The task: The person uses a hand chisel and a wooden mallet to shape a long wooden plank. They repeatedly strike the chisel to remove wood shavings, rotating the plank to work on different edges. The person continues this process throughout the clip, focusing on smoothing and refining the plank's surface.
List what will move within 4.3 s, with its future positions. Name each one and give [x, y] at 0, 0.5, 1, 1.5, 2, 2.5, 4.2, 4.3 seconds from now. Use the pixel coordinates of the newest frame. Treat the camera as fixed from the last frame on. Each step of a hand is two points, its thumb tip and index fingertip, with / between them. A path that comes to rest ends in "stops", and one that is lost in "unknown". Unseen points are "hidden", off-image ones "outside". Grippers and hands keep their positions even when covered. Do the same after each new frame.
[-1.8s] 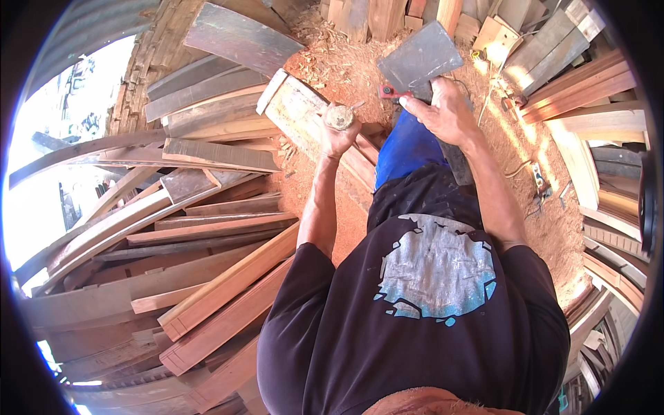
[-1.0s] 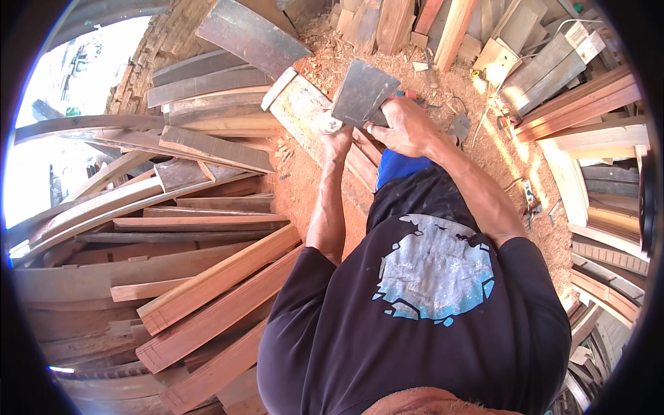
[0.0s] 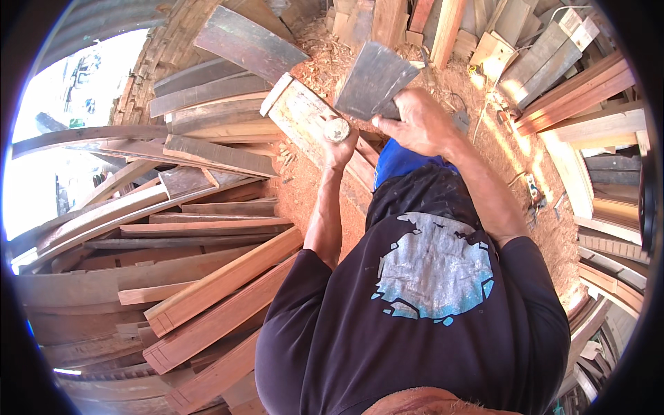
dark wooden mallet: [378, 85] [367, 122] [444, 87] [481, 74] [430, 95] [468, 75] [361, 105] [357, 110]
wooden-handled chisel: [336, 131] [355, 149] [364, 97] [387, 108] [383, 112] [380, 108] [331, 132] [332, 135]
left hand: [353, 127]/[348, 121] [369, 141]/[363, 127] [384, 97]/[370, 92] [409, 114]/[401, 109] [399, 121]/[399, 119] [398, 109]/[394, 107] [352, 127]/[348, 117] [352, 128]/[348, 117]
right hand: [379, 119]/[378, 101] [390, 145]/[394, 135] [433, 115]/[432, 100] [461, 89]/[464, 88] [425, 119]/[433, 117] [451, 94]/[457, 96] [371, 131]/[375, 120] [368, 133]/[375, 124]

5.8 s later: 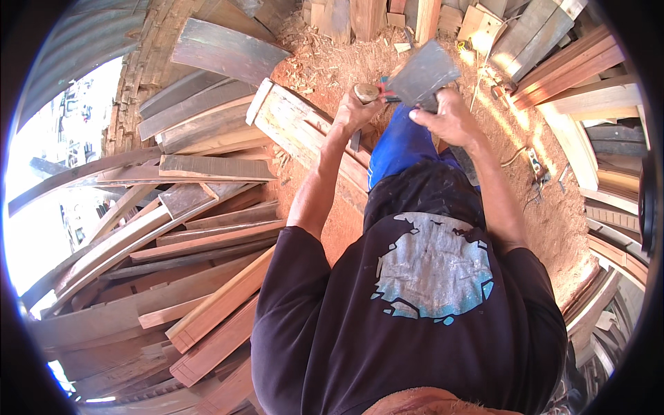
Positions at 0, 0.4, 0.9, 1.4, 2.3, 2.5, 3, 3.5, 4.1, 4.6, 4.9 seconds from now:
dark wooden mallet: [424, 80] [423, 73] [415, 77] [436, 95] [470, 146] [476, 151] [492, 168] [492, 88] [565, 191] [551, 198] [345, 152]
wooden-handled chisel: [364, 99] [375, 107] [379, 106] [335, 130] [325, 178] [317, 187] [322, 191] [328, 180] [332, 157] [338, 159] [337, 171]
left hand: [384, 100]/[374, 94] [395, 109]/[387, 104] [392, 111]/[385, 103] [348, 139]/[344, 128] [351, 178]/[322, 154] [350, 177]/[320, 162] [354, 178]/[324, 160] [355, 171]/[335, 159] [351, 146]/[345, 141] [355, 160]/[347, 149] [356, 169]/[347, 158]
right hand: [413, 114]/[412, 95] [417, 102]/[424, 92] [410, 107]/[419, 94] [435, 124]/[438, 116] [467, 170]/[474, 167] [475, 170]/[482, 168] [493, 185]/[496, 185] [491, 124]/[486, 120] [499, 207]/[504, 183] [466, 206]/[467, 190] [366, 188]/[367, 165]

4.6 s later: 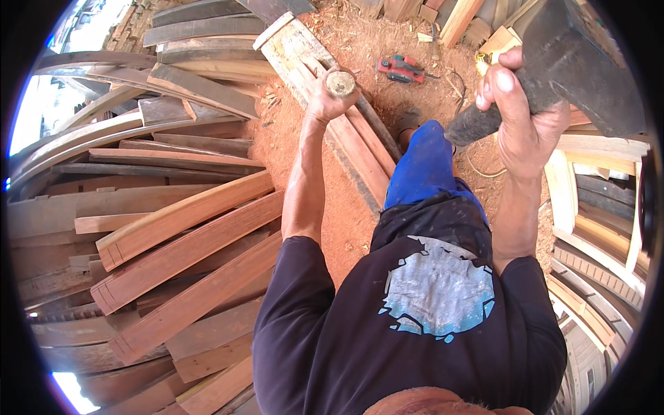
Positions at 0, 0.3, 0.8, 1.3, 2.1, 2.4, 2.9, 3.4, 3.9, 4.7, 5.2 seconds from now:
dark wooden mallet: [576, 73] [360, 54] [382, 46] [355, 64] [374, 68] [425, 40] [384, 73] [450, 45] [374, 85] [381, 94] [409, 84]
wooden-handled chisel: [340, 84] [336, 95] [329, 82] [331, 88] [325, 92] [336, 98] [331, 99] [337, 94] [342, 110] [351, 118] [357, 123]
left hand: [357, 90]/[353, 78] [355, 98]/[350, 86] [346, 80]/[339, 70] [351, 85]/[342, 70] [342, 85]/[336, 75] [358, 99]/[351, 91] [328, 82]/[333, 79] [360, 96]/[351, 88] [358, 98]/[351, 87] [374, 114]/[364, 96] [377, 125]/[370, 111]
right hand: [496, 77]/[499, 60] [370, 94]/[377, 76] [380, 88]/[380, 65] [377, 100]/[376, 78] [383, 107]/[381, 82] [404, 85]/[404, 58] [397, 113]/[393, 87] [426, 86]/[427, 61] [395, 117]/[396, 101] [404, 130]/[404, 112] [407, 129]/[410, 111]

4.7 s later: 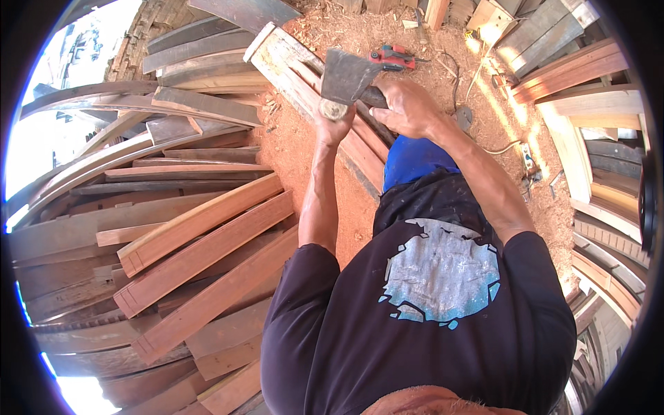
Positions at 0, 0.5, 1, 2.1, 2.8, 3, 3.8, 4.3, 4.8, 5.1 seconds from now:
dark wooden mallet: [350, 80] [363, 64] [368, 64] [363, 108] [461, 81] [491, 73] [440, 80] [443, 56] [421, 55] [442, 50]
wooden-handled chisel: [333, 109] [340, 112] [335, 109] [352, 128] [384, 77] [384, 84] [372, 75] [371, 79] [347, 78] [351, 114]
left hand: [354, 101]/[342, 86] [359, 112]/[350, 99] [356, 102]/[347, 97] [372, 127]/[368, 118] [405, 82]/[387, 73] [408, 87]/[394, 79] [394, 79]/[388, 76] [394, 82]/[388, 75] [373, 86]/[363, 81] [374, 112]/[360, 106]
right hand: [377, 109]/[375, 93] [369, 105]/[371, 88] [388, 111]/[382, 81] [389, 131]/[390, 113] [453, 121]/[457, 119] [473, 103]/[478, 104] [436, 113]/[443, 115] [431, 88]/[438, 93] [419, 95]/[424, 90] [429, 100]/[430, 74]

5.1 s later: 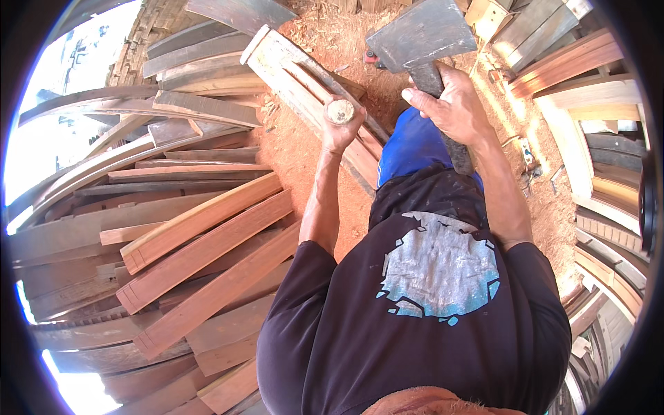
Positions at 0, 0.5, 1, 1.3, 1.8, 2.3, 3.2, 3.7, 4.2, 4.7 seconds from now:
dark wooden mallet: [420, 44] [347, 125] [393, 71] [379, 104] [397, 90] [371, 111] [378, 130] [420, 91] [385, 116] [477, 94]
wooden-handled chisel: [340, 112] [345, 137] [334, 124] [352, 133] [340, 121] [349, 130] [365, 150] [354, 120] [353, 131] [453, 165]
left hand: [363, 109]/[349, 103] [364, 132]/[356, 125] [358, 120]/[346, 115] [373, 136]/[367, 126] [362, 117]/[347, 110] [368, 123]/[357, 111] [385, 145]/[377, 130] [373, 119]/[365, 115] [363, 118]/[354, 112] [476, 163]/[474, 144]
right hand: [408, 93]/[411, 68] [378, 139]/[382, 124] [393, 128]/[389, 95] [386, 137]/[385, 116] [404, 138]/[401, 106] [394, 144]/[395, 125] [406, 159]/[410, 141] [420, 140]/[419, 109] [403, 152]/[403, 133] [449, 117]/[443, 103]

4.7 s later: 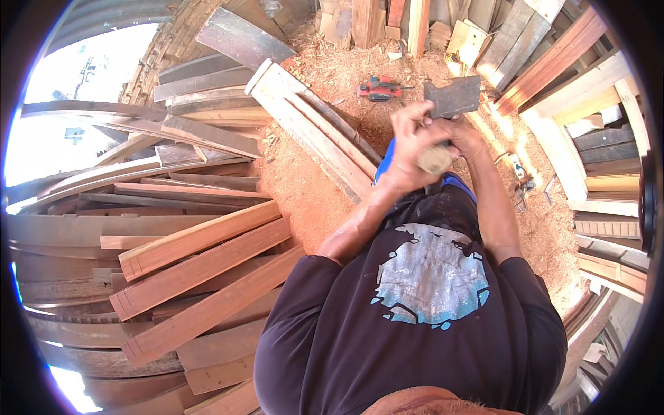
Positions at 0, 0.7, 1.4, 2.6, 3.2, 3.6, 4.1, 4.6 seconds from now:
dark wooden mallet: [452, 100] [442, 92] [450, 58] [435, 96] [405, 112] [408, 115] [453, 97] [427, 102]
wooden-handled chisel: [434, 159] [437, 127] [444, 80] [432, 140] [417, 176] [384, 162] [446, 150] [406, 124]
long reddish wooden plank: [349, 156] [337, 159] [331, 150] [332, 153] [333, 133] stops
left hand: [456, 156]/[449, 135] [374, 178]/[337, 190] [370, 172]/[327, 183] [310, 133]/[307, 141] [425, 171]/[422, 145] [408, 162]/[397, 146] [427, 165]/[435, 125] [485, 367]/[611, 210]
right hand: [429, 122]/[423, 112] [424, 105]/[424, 115] [433, 67]/[434, 75] [417, 110]/[416, 114] [395, 145]/[387, 128] [399, 142]/[391, 136] [428, 122]/[424, 114] [413, 128]/[416, 121]

